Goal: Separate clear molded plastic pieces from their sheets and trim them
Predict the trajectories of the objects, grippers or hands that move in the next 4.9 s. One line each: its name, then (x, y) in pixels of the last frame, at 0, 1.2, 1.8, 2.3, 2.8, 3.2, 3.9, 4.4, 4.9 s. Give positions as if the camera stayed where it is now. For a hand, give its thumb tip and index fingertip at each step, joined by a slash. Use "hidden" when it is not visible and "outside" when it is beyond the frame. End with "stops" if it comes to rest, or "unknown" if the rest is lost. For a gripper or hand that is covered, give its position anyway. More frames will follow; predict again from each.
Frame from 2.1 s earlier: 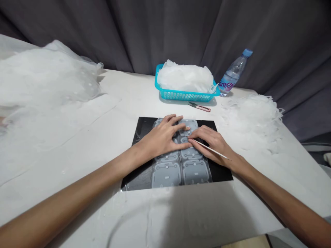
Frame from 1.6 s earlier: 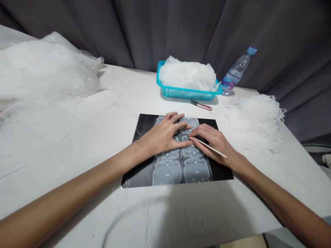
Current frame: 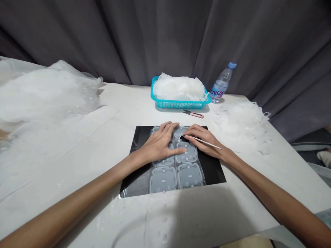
white flat craft knife: (204, 142) (222, 148) (203, 151) (196, 147) (210, 148) (209, 150) (213, 144) (214, 151) (209, 150)
clear molded plastic sheet: (175, 172) (175, 168) (178, 167) (181, 166) (183, 165) (184, 165) (185, 164) stops
clear square plastic piece: (180, 131) (181, 134) (180, 130) (181, 142) (181, 134) (180, 134) (181, 135) (179, 136) (184, 140)
clear square plastic piece: (158, 132) (166, 135) (168, 130) (173, 142) (170, 134) (170, 134) (171, 135) (169, 135) (173, 136)
left hand: (188, 151)/(181, 124) (183, 144)/(176, 138) (184, 138)/(178, 132) (192, 149)/(181, 150) (187, 144)/(178, 145) (186, 142)/(178, 145) (187, 144)/(182, 144) (186, 144)/(184, 145) (190, 140)/(186, 146)
right hand: (187, 138)/(182, 138) (198, 135)/(191, 134) (188, 144)/(188, 144) (190, 141)/(191, 142) (192, 146)/(189, 142) (191, 143)/(190, 144) (193, 139)/(189, 136) (193, 141)/(190, 139) (192, 136)/(189, 137)

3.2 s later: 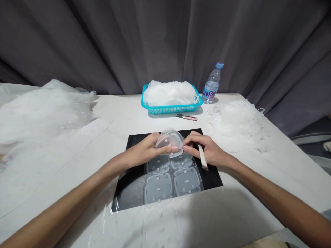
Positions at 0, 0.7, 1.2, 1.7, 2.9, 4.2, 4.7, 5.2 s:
white flat craft knife: (202, 155) (206, 149) (206, 156) (201, 155) (188, 160) (186, 161) (186, 159) (188, 135)
clear square plastic piece: (172, 141) (173, 142) (170, 143) (175, 148) (173, 138) (175, 139) (176, 136) (175, 127)
left hand: (177, 150)/(171, 152) (178, 151)/(174, 151) (177, 152)/(176, 152) (181, 147)/(179, 154) (171, 138)/(169, 146) (177, 153)/(171, 152) (176, 152)/(169, 154) (176, 154)/(173, 152)
right hand: (183, 150)/(182, 151) (184, 145)/(180, 142) (183, 148)/(181, 146) (183, 143)/(181, 143) (181, 147)/(171, 139) (179, 146)/(176, 146) (178, 145)/(177, 146) (181, 118)/(181, 121)

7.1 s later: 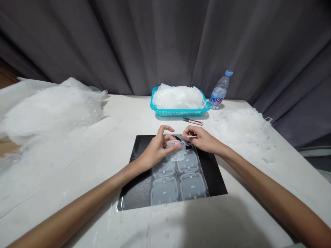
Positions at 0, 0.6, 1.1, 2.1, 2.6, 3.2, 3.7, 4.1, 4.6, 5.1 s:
white flat craft knife: (189, 136) (190, 143) (203, 150) (203, 140) (204, 134) (187, 154) (185, 155) (185, 155) (192, 155) (193, 153)
left hand: (182, 147)/(173, 133) (181, 156)/(182, 157) (179, 151)/(178, 148) (178, 157)/(177, 144) (165, 162)/(166, 150) (167, 164)/(166, 147) stops
right hand: (181, 138)/(183, 140) (192, 138)/(188, 139) (185, 151)/(185, 148) unknown

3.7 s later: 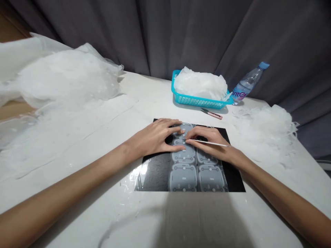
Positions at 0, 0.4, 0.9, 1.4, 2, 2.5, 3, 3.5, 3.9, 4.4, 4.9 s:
white flat craft knife: (207, 143) (206, 143) (214, 144) (215, 142) (216, 142) (216, 142) (215, 142) (224, 137) (215, 143) (206, 147) (222, 151)
left hand: (185, 150)/(182, 133) (185, 150)/(182, 133) (185, 150)/(183, 132) (185, 150)/(182, 131) (185, 149)/(183, 131) (184, 149)/(182, 131) (185, 149)/(183, 131) (184, 149)/(182, 131) (183, 148)/(182, 131) (184, 146)/(182, 131) (181, 140)/(172, 137)
right hand: (188, 142)/(188, 143) (188, 142)/(187, 143) (196, 141)/(195, 143) (195, 142)/(195, 142) (197, 141)/(195, 142) (197, 141)/(195, 142) (197, 141)/(194, 142) (203, 139)/(200, 139) (197, 142)/(195, 143) (188, 142)/(184, 135) (198, 133)/(187, 132)

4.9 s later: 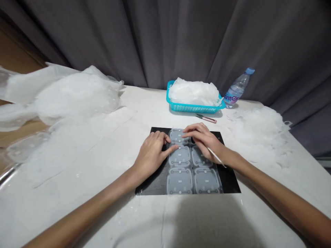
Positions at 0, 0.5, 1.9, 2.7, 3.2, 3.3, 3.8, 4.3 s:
white flat craft knife: (214, 154) (192, 155) (197, 138) (193, 142) (197, 141) (192, 151) (193, 146) (180, 131)
clear square plastic piece: (179, 136) (178, 138) (184, 132) (184, 135) (185, 132) (182, 134) (174, 136) (173, 137)
left hand: (178, 146)/(169, 143) (179, 144)/(175, 146) (181, 145)/(173, 142) (176, 138)/(177, 149) (169, 132)/(165, 134) (169, 132)/(163, 134) (174, 140)/(175, 139) (175, 140)/(170, 138)
right hand: (191, 139)/(180, 139) (182, 145)/(179, 143) (192, 128)/(192, 130) (189, 129)/(189, 133) (191, 132)/(189, 125) (188, 138)/(182, 129) (179, 138)/(179, 135) (179, 133)/(175, 137)

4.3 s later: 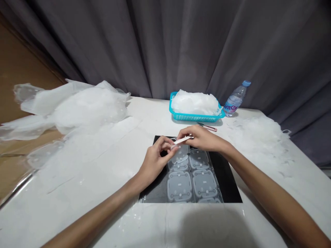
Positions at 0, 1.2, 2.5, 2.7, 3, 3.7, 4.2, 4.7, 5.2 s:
white flat craft knife: (183, 139) (190, 138) (195, 152) (196, 155) (196, 156) (193, 157) (195, 156) (195, 156) (199, 154)
clear square plastic piece: (177, 145) (175, 152) (171, 153) (170, 155) (170, 154) (173, 152) (176, 152) (178, 154) (180, 154)
left hand: (178, 148)/(174, 146) (180, 147)/(178, 147) (178, 155)/(171, 150) (178, 155)/(171, 153) (176, 155)/(174, 152) (174, 152)/(176, 152) (171, 152)/(172, 150) (173, 154)/(174, 154) (170, 153)/(172, 152)
right hand: (182, 141)/(178, 145) (179, 144)/(183, 147) (179, 153)/(180, 154) (181, 153)/(182, 154) (181, 153)/(182, 153) (180, 153)/(181, 152) (182, 155)/(184, 152) (183, 156)/(185, 153) (186, 152)/(188, 152)

